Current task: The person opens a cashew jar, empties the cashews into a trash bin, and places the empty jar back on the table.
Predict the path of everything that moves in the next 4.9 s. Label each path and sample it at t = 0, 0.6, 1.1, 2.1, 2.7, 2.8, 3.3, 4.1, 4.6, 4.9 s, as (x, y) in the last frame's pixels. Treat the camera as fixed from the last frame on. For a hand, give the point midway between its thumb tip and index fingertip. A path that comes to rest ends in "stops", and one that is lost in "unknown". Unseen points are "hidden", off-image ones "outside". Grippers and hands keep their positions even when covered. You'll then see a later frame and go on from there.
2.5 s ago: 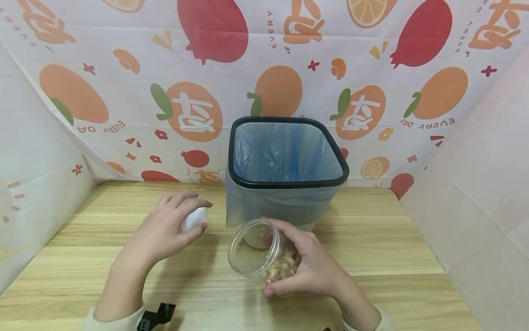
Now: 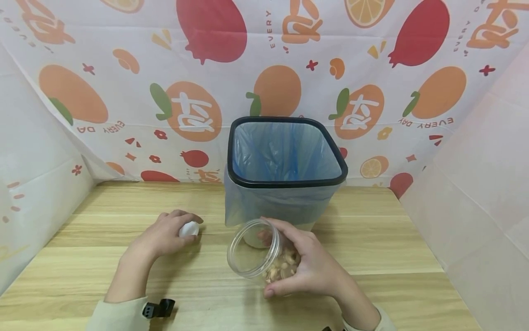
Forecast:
clear plastic jar: (264, 254) (264, 253) (264, 254) (264, 255) (272, 249) (272, 249) (297, 236) (356, 198) (366, 166) (366, 155)
white round jar lid: (188, 231) (188, 233) (188, 234) (189, 238) (183, 242) stops
bunch of cashews: (282, 266) (282, 265) (282, 265) (282, 267) (289, 263) (289, 262) (306, 252) (367, 218) (377, 186) (378, 176)
left hand: (184, 232) (185, 235) (185, 238) (186, 243) (194, 196) (200, 194) (233, 184) (236, 187) stops
right hand: (248, 257) (248, 256) (248, 257) (248, 258) (256, 253) (256, 253) (280, 238) (336, 193) (345, 159) (345, 149)

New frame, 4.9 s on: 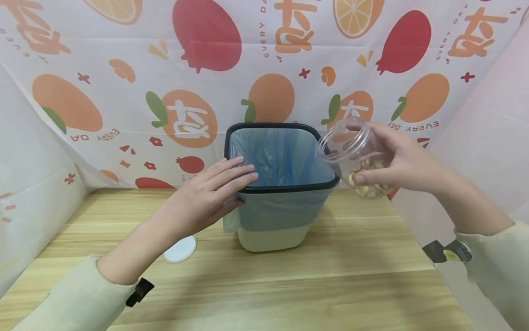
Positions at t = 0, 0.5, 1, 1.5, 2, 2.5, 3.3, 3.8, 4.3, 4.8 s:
clear plastic jar: (357, 158) (350, 150) (347, 145) (342, 143) (340, 140) (339, 141) (335, 142) (330, 138) (327, 136) (326, 134)
bunch of cashews: (369, 178) (364, 166) (360, 161) (352, 153) (351, 148) (346, 147) (340, 148) (332, 146) stops
right hand: (338, 153) (330, 147) (325, 141) (320, 141) (319, 141) (317, 141) (317, 141) (312, 137) stops

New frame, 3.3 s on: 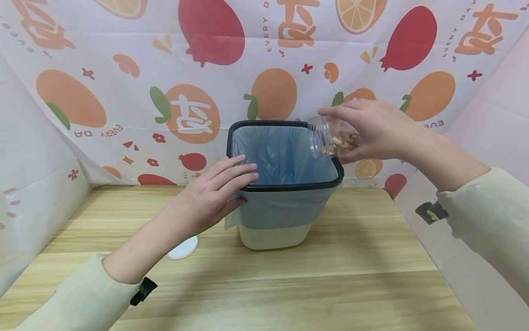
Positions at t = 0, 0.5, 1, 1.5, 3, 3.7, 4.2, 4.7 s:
clear plastic jar: (337, 138) (332, 134) (329, 131) (327, 130) (322, 129) (317, 128) (313, 128) (310, 127)
bunch of cashews: (342, 144) (334, 142) (332, 139) (332, 138) (329, 137) (323, 136) (320, 136) hidden
right hand: (318, 137) (314, 133) (311, 131) (310, 133) (309, 129) (304, 125) (303, 124) (300, 119)

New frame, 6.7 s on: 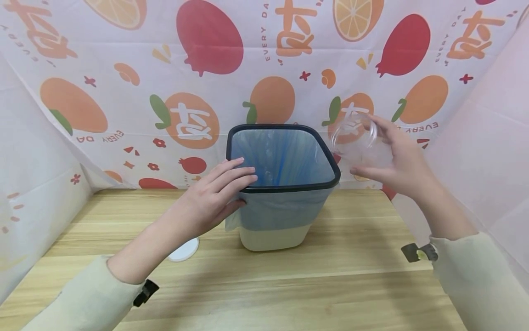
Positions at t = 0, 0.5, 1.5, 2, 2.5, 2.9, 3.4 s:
clear plastic jar: (360, 143) (375, 162) (369, 208) (363, 216) (355, 226) (353, 231) (350, 235)
right hand: (346, 143) (358, 158) (356, 202) (351, 210) (346, 220) (343, 225) (339, 229)

